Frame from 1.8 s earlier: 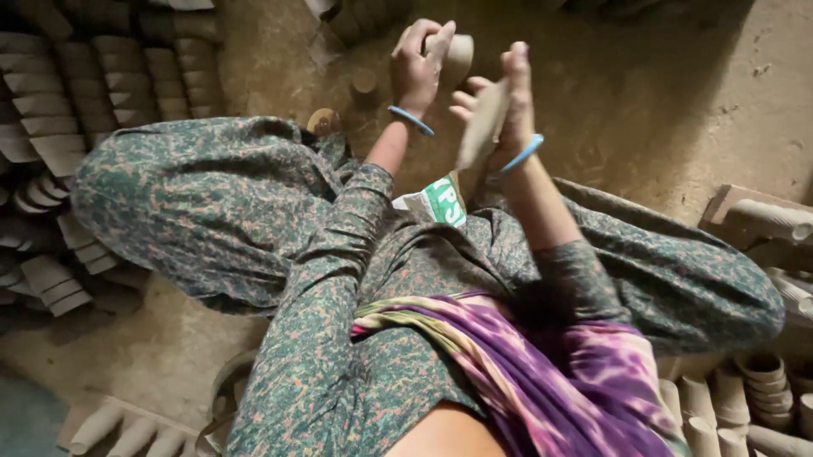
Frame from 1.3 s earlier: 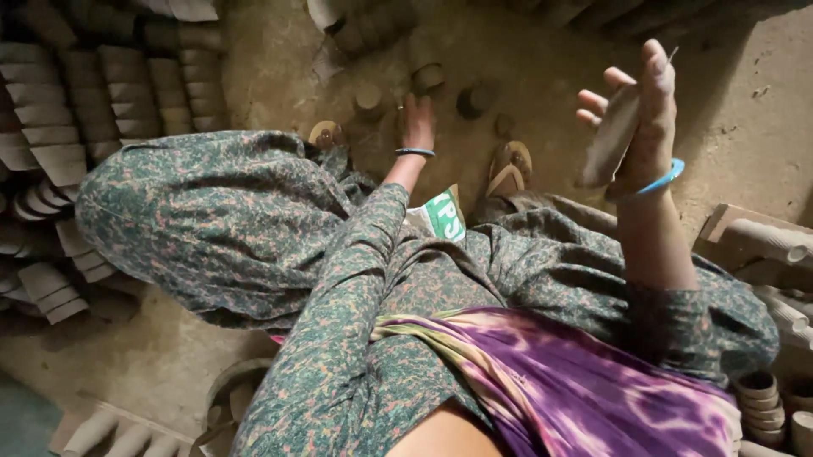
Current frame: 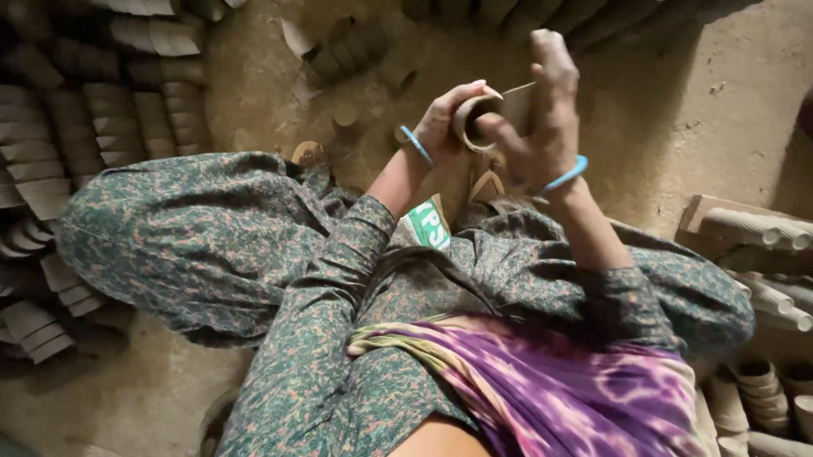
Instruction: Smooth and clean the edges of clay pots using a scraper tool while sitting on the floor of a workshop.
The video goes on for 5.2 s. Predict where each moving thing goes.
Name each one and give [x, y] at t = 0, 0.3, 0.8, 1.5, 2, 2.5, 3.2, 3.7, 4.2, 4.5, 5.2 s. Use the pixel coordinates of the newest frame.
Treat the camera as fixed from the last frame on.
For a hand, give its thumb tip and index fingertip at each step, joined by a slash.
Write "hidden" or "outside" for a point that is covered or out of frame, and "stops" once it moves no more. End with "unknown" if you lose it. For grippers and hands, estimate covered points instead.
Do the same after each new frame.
sandpaper sheet: [516, 93] [500, 99] [508, 111] [517, 124] [497, 90] [526, 59] [486, 89] [534, 65] [509, 145] [526, 64] [524, 63]
small clay cup: [478, 122] [477, 119] [476, 114] [474, 107] [484, 122] [493, 135] [490, 138] [488, 139] [480, 132] [485, 146] [483, 139]
left hand: [475, 82]/[494, 101] [484, 98]/[479, 115] [487, 105]/[485, 117] [459, 77]/[482, 86] [494, 109]/[505, 101] [486, 99]/[480, 116] [472, 91]/[472, 109] [497, 117]/[486, 118] [470, 95]/[481, 112] [487, 111]/[499, 129] [476, 103]/[482, 119]
right hand: [488, 118]/[539, 48] [478, 104]/[509, 44] [443, 120]/[459, 64] [552, 47]/[547, 30] [467, 94]/[517, 32] [504, 61]/[545, 14] [454, 92]/[512, 26] [509, 58]/[562, 12] [510, 62]/[513, 44] [507, 59]/[542, 23] [508, 59]/[531, 29]

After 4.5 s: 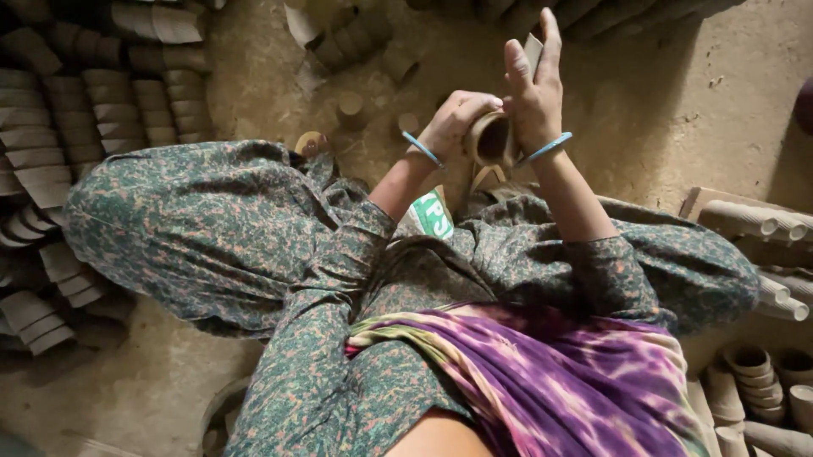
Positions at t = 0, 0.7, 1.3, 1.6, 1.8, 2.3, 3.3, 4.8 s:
sandpaper sheet: [531, 53] [529, 53] [497, 146] [513, 123] [527, 65] [533, 56] [516, 53] [499, 60]
small clay cup: [489, 137] [488, 131] [483, 125] [487, 111] [487, 123] [494, 131] [496, 130] [477, 118]
left hand: [491, 101]/[503, 120] [480, 94]/[486, 110] [471, 85]/[488, 100] [470, 80]/[488, 81] [489, 92]/[503, 100] [487, 95]/[493, 114] [493, 93]/[492, 97] [485, 94]/[483, 108]
right hand: [512, 49]/[546, 12] [512, 49]/[535, 18] [518, 52]/[519, 47] [545, 51]/[546, 37] [505, 64]/[547, 19] [513, 50]/[539, 11] [500, 47]/[530, 12] [477, 62]/[510, 14]

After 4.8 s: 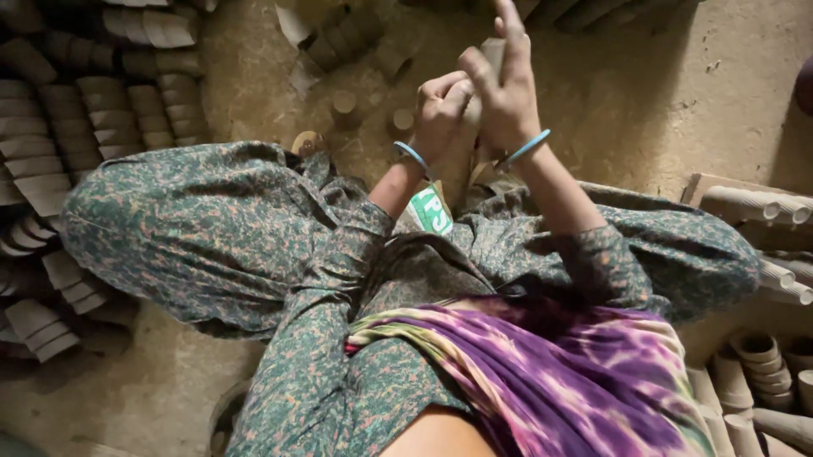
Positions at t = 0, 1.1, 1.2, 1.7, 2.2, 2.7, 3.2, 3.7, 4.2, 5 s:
sandpaper sheet: [490, 57] [479, 65] [460, 87] [452, 87] [451, 97] [548, 71] [477, 76] [504, 134] [521, 115] [541, 97]
small clay cup: [471, 117] [472, 136] hidden hidden hidden [480, 113] [461, 94] [474, 115] [457, 84] [428, 34]
left hand: [479, 92]/[478, 106] [474, 93]/[485, 107] [475, 93]/[485, 106] [480, 99]/[477, 95] [467, 98]/[477, 99] [473, 75]/[483, 98] [468, 80]/[480, 84] [463, 76]/[476, 98] [452, 95]/[479, 66] [454, 59]/[437, 33]
right hand: [469, 61]/[499, 10] [459, 78]/[503, 0] [435, 95]/[476, 6] [435, 94]/[462, 16] [429, 104]/[452, 22] [530, 32]/outside [448, 89]/[482, 20] [499, 39]/[500, 13] [402, 140]/[415, 64] [591, 21]/[577, 15]

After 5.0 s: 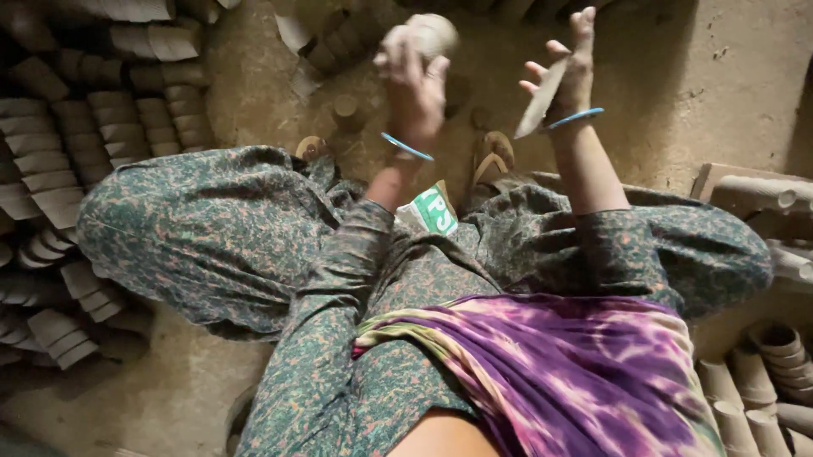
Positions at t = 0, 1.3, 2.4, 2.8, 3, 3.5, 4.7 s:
sandpaper sheet: [541, 98] [500, 138] [518, 89] [550, 105] [503, 121] [480, 141] [516, 114]
small clay cup: [427, 38] [469, 123] [494, 138] [483, 124] [469, 126] hidden [473, 122]
left hand: [453, 62]/[435, 38] [476, 98]/[479, 98] [485, 99]/[491, 115] [475, 83]/[480, 106] [467, 89]/[482, 96] [486, 112]/[498, 107] [468, 98]/[467, 99]
right hand: [589, 21]/[576, 15] [465, 72]/[482, 54] [476, 64]/[528, 64] [556, 28]/[586, 63] [468, 85]/[529, 70] [435, 128]/[480, 100] [486, 67]/[530, 59]

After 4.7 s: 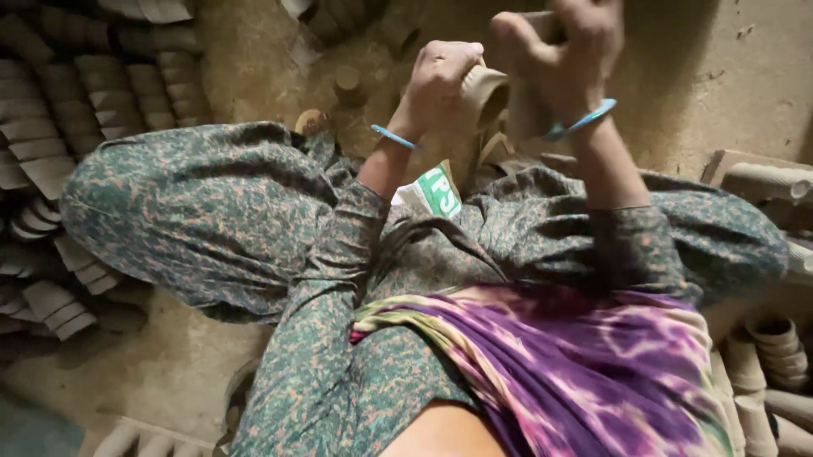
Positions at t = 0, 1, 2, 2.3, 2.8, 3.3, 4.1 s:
sandpaper sheet: [531, 89] [551, 100] [559, 91] [551, 81] [454, 101] [466, 94] [461, 95]
small clay cup: [483, 96] hidden [416, 78] stops
small clay cup: [399, 36] [399, 36] outside [486, 25] hidden hidden hidden
left hand: [480, 69]/[478, 71] [424, 83]/[423, 57] outside [450, 26]/[482, 23] [502, 66]/[518, 38] [483, 41]/[530, 46] [468, 37]/[488, 47]
right hand: [501, 35]/[550, 27] [538, 45]/[588, 53] [572, 12]/[587, 45] outside/[564, 16] [445, 92]/[469, 12] [457, 137]/[448, 35] [453, 148]/[433, 74]

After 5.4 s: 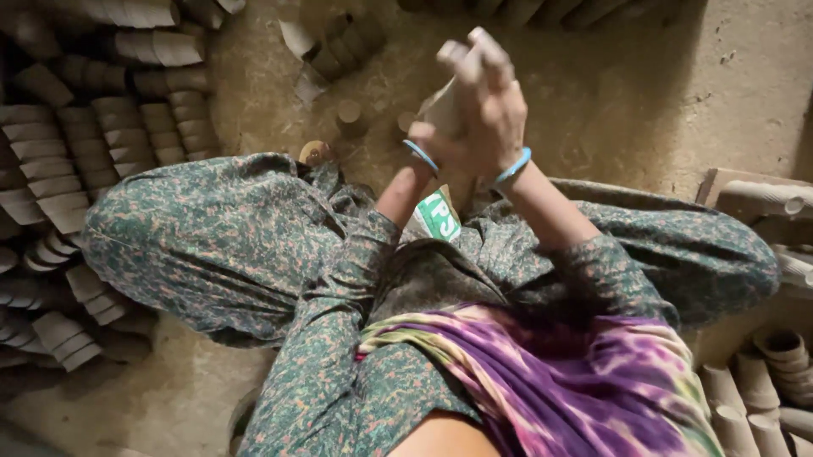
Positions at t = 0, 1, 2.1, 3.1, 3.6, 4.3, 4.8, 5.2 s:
sandpaper sheet: [442, 110] [508, 129] [510, 100] [449, 89] [492, 106] [527, 101] [533, 106] [573, 103]
small clay cup: hidden [430, 69] [462, 98] [467, 117] [470, 127] [416, 104] [411, 126] [406, 97]
left hand: [469, 95]/[478, 99] [402, 48]/[421, 55] [440, 69]/[463, 81] [456, 89]/[469, 89] [462, 89]/[477, 103] [423, 102]/[416, 86] [429, 136]/[388, 111] [423, 113]/[389, 98]
right hand: [417, 132]/[445, 54] [511, 76]/[494, 38] [526, 32]/[511, 44] [428, 96]/[481, 15] [508, 51]/[473, 53] [586, 51]/[546, 31] [586, 56]/[548, 38] [639, 60]/[589, 32]

